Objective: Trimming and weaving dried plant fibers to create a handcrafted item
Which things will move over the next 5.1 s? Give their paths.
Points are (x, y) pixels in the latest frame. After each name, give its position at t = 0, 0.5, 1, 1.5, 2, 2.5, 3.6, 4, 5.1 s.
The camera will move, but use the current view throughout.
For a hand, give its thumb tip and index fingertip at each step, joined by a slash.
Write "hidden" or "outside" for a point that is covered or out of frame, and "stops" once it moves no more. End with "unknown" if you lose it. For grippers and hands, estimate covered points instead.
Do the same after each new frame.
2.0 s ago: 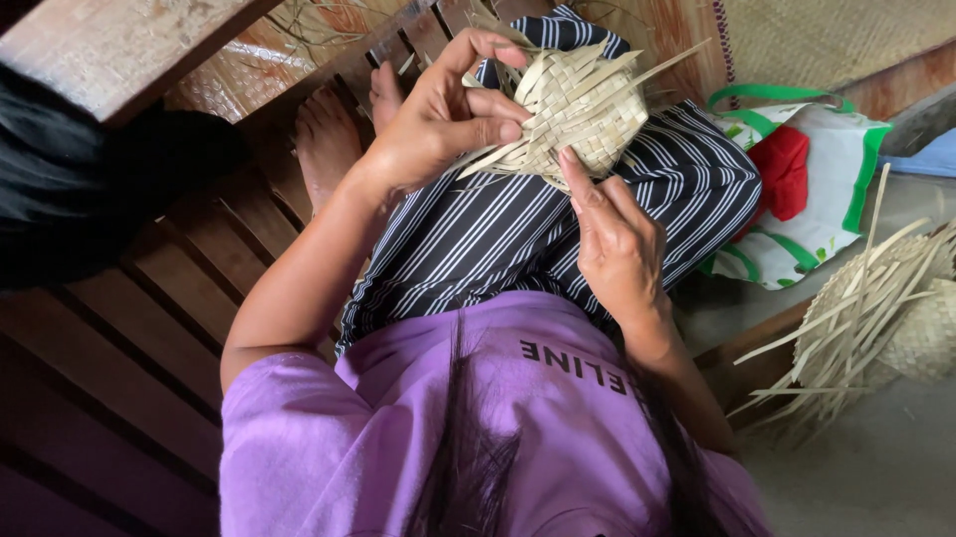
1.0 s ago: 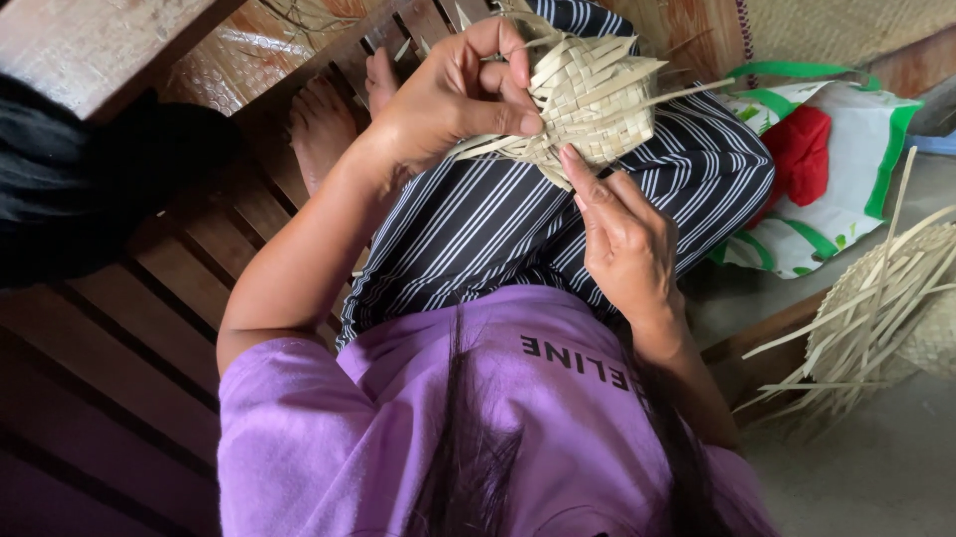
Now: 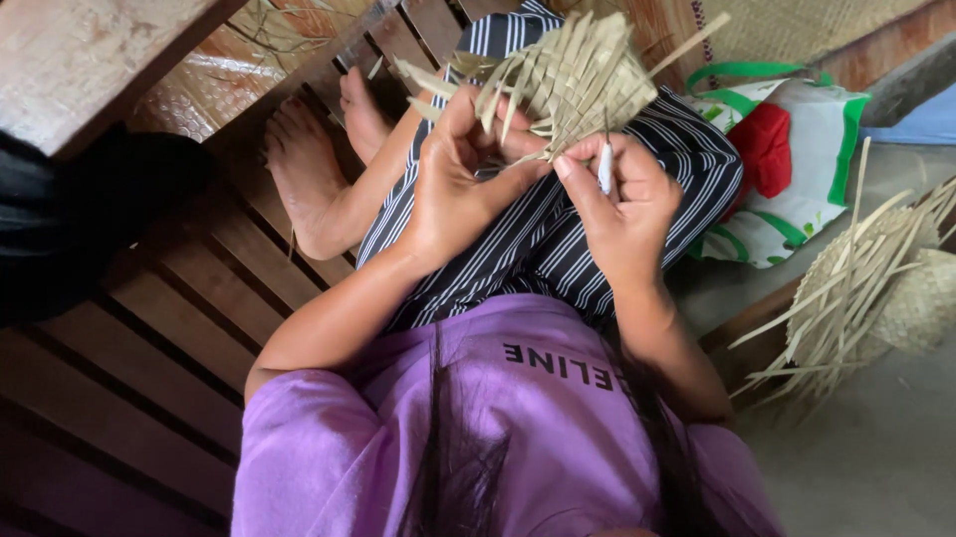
small woven palm-leaf piece: (580, 81) (570, 71) (578, 70) (580, 63) (591, 88) (593, 86) (581, 125) (573, 122) (562, 122)
white-handled metal pick tool: (605, 154) (589, 151) (587, 153) (583, 147) (589, 160) (602, 162) (651, 152) (631, 153) (628, 129)
left hand: (550, 166)/(517, 127) (537, 145)/(495, 118) (542, 147)/(501, 118) (546, 133)/(504, 101) (547, 146)/(514, 114) (552, 157)/(519, 128) (558, 176)/(552, 156) (561, 171)/(554, 156) (549, 158)/(538, 154)
right hand: (566, 158)/(572, 166) (558, 148)/(564, 162) (556, 144)/(565, 160) (559, 141)/(567, 151) (554, 156)/(570, 156) (558, 158)/(569, 161) (605, 152)/(628, 139) (593, 176)/(607, 159) (592, 140)/(603, 141)

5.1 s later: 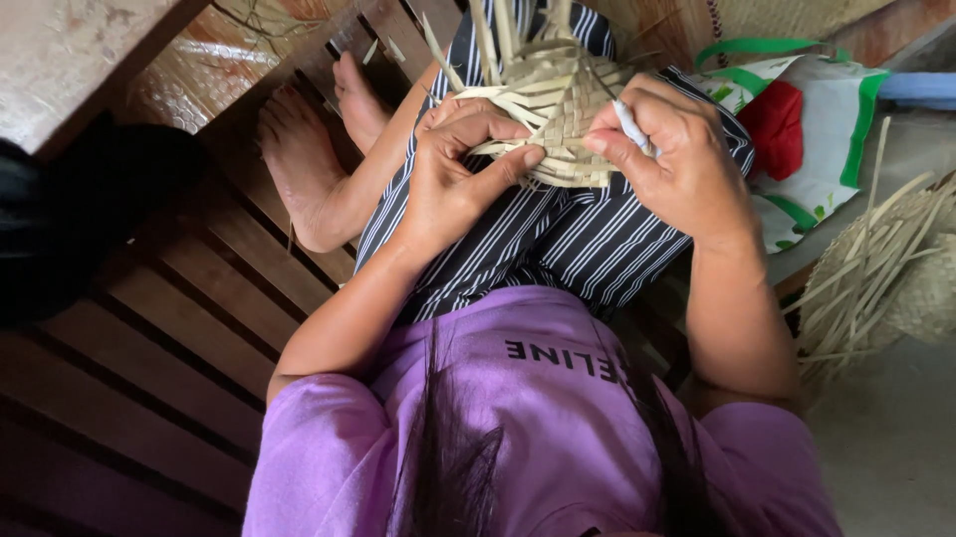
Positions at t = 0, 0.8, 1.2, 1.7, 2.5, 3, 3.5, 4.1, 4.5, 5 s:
small woven palm-leaf piece: (556, 113) (565, 103) (570, 90) (561, 83) (560, 77) (552, 70) (553, 72) (542, 61) stops
white-handled metal pick tool: (626, 119) (687, 65) (592, 161) (588, 160) (573, 152) (551, 157) (555, 153) (538, 153) (562, 137) (533, 153)
left hand: (543, 153)/(531, 148) (521, 158)/(524, 118) (529, 156)/(534, 139) (545, 167)/(540, 153) (542, 163)/(540, 149) (524, 149)/(525, 134) (526, 153)/(522, 129) (519, 123)/(514, 114) (519, 140)/(520, 118) (515, 121)/(517, 117)
right hand: (589, 132)/(599, 133) (620, 70)/(646, 53) (556, 166)/(576, 150) (542, 157)/(560, 153) (539, 148)/(551, 158) (537, 145)/(551, 144) (532, 146)/(542, 145) (522, 141)/(526, 143) (528, 139)/(542, 140) (525, 138)/(529, 134)

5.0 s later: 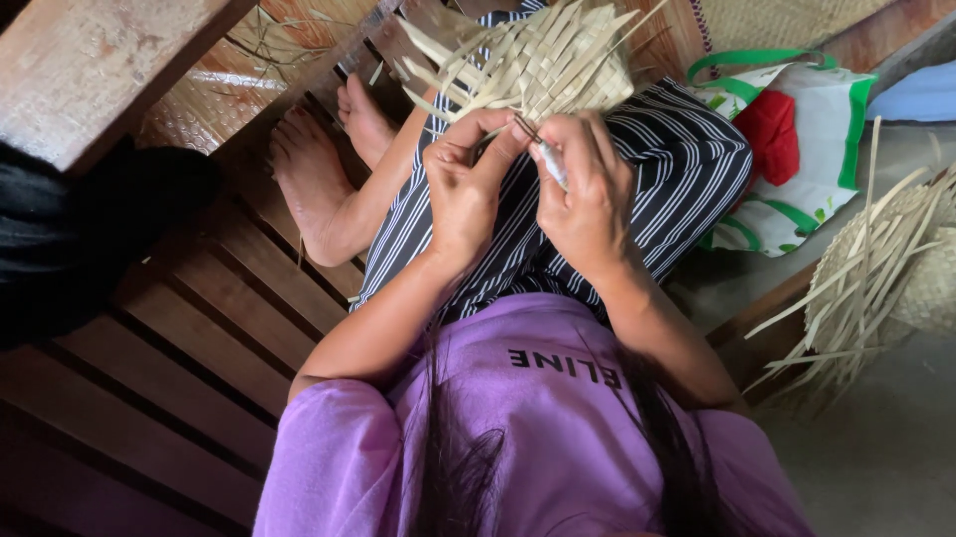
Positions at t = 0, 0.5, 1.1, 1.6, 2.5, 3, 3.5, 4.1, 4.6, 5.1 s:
small woven palm-leaf piece: (556, 63) (563, 63) (560, 64) (572, 86) (576, 82) (580, 91) (587, 96) (591, 91) (582, 90) (583, 92)
white-handled metal pick tool: (545, 154) (576, 134) (575, 133) (634, 147) (750, 75) (608, 177) hidden hidden hidden hidden
left hand: (527, 123)/(529, 120) (537, 136)/(537, 118) (534, 133)/(532, 121) (538, 130)/(534, 135) (519, 96)/(499, 139) (547, 138)/(541, 107) (541, 114)/(549, 135) (546, 126)/(553, 147) (538, 121)/(542, 148) (448, 111)/(461, 107)
right hand: (537, 140)/(542, 136) (545, 133)/(558, 134) (543, 137)/(553, 144) (582, 139)/(592, 134) (718, 99)/(734, 37) (607, 187)/(602, 141) (591, 193)/(578, 147) (608, 192)/(583, 141) (572, 175)/(574, 138) (587, 174)/(578, 137)

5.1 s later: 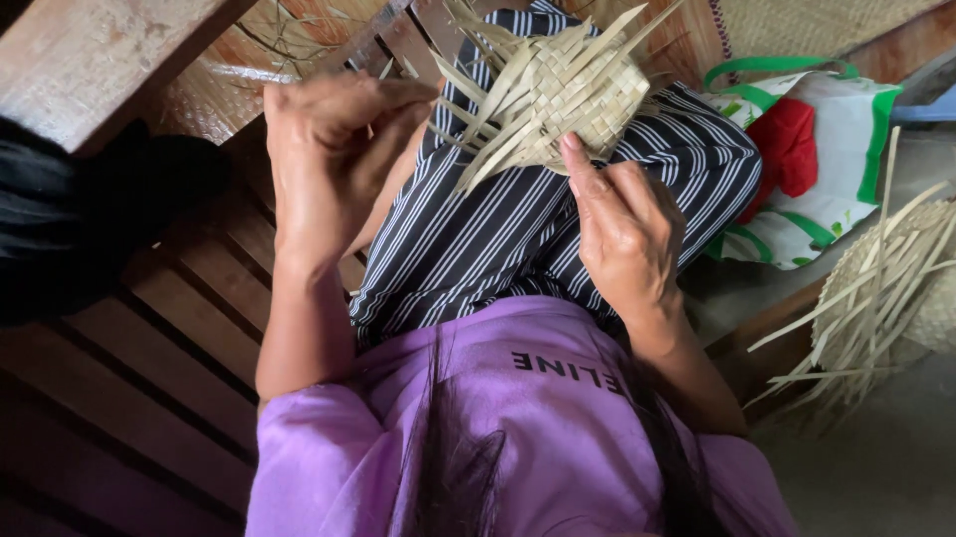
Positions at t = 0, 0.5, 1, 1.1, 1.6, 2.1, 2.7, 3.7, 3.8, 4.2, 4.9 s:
small woven palm-leaf piece: (577, 95) (580, 92) (577, 92) (576, 89) (575, 89) (572, 88) (586, 89) (590, 83) stops
white-handled metal pick tool: hidden hidden hidden hidden hidden hidden (555, 143) (654, 114) (653, 115) (654, 120) (658, 131)
left hand: (436, 110)/(450, 106) (538, 125)/(565, 119) (534, 126)/(535, 130) (532, 120)/(537, 125) (532, 122)/(534, 123) (522, 119)/(529, 112) (528, 118)/(537, 110) (555, 103)/(559, 97) (552, 107)/(558, 100) (546, 107)/(566, 99) (566, 100)/(517, 83)
right hand: (580, 179)/(570, 141) (576, 177)/(568, 139) (566, 171)/(556, 135) (563, 172)/(555, 135) (565, 169)/(554, 132) (570, 171)/(548, 127) (579, 175)/(559, 129) (615, 123)/(643, 112) (611, 127)/(640, 113) (610, 132)/(641, 114) (615, 137)/(632, 126)

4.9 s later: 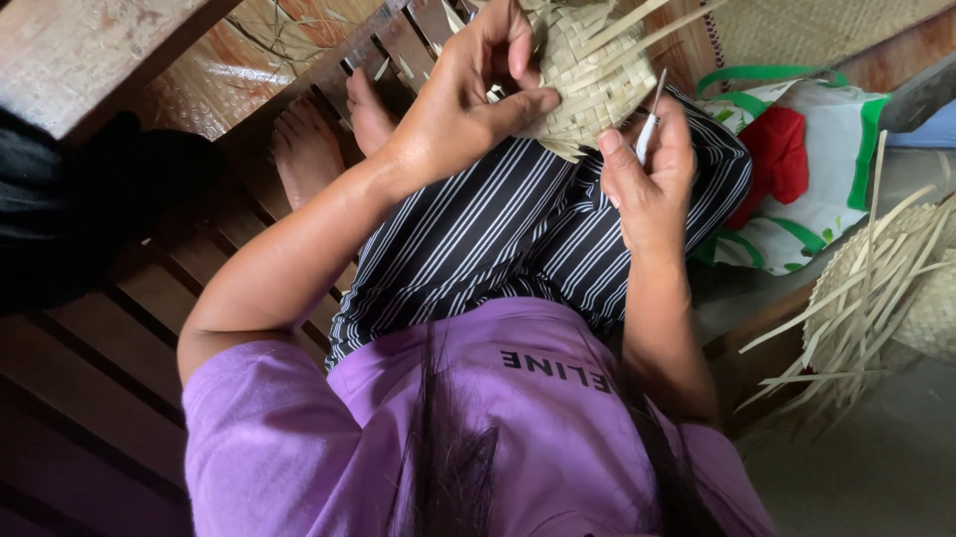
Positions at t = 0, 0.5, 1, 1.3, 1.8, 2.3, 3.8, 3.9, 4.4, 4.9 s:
small woven palm-leaf piece: (589, 78) (599, 121) (591, 112) (593, 110) (582, 104) (576, 116) (573, 117) (573, 121) (567, 155) (570, 132)
white-handled metal pick tool: (650, 125) (599, 218) (553, 200) (539, 197) (536, 193) (543, 219) (518, 213) (518, 215) (651, 136) (638, 159)
left hand: (559, 90)/(510, 71) (582, 124)/(538, 88) (583, 123)/(537, 99) (581, 127)/(538, 93) (546, 148)/(520, 113) (560, 140)/(559, 138) (546, 160)/(550, 154) (545, 159)/(546, 155) (534, 165)/(533, 173) (534, 161)/(541, 145)
right hand: (607, 131)/(625, 120) (595, 167)/(595, 155) (582, 149)/(585, 159) (568, 142)/(582, 157) (553, 147)/(558, 150) (572, 179)/(559, 158) (560, 171)/(548, 154) (559, 174)/(547, 159) (605, 145)/(628, 148) (648, 175)/(644, 105)

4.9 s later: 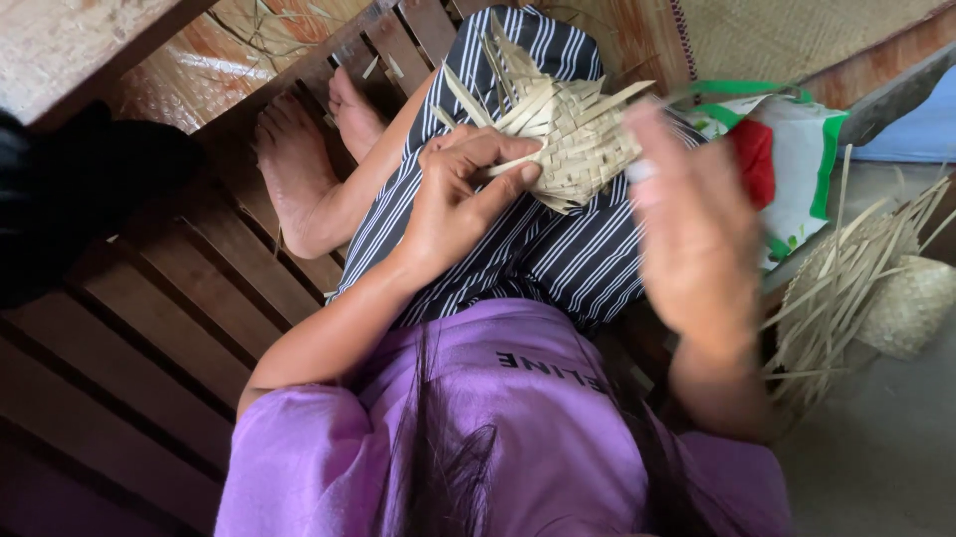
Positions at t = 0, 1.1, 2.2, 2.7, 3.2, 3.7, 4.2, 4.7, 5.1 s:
white-handled metal pick tool: (639, 169) (543, 188) (586, 210) (594, 199) (630, 176) (618, 167) (609, 163) stops
left hand: (535, 167)/(540, 151) (519, 167)/(520, 184) (528, 188)/(534, 168) (525, 175)/(527, 156) (534, 184)/(528, 157) (521, 173)/(515, 151) (494, 184)/(503, 171) (504, 161)/(508, 132) (503, 172)/(484, 165)
right hand: (649, 184)/(647, 116) (560, 230)/(550, 185) (572, 219)/(570, 172) (568, 207)/(589, 171) (572, 188)/(631, 136) (564, 183)/(627, 137) (556, 179)/(618, 134) stops

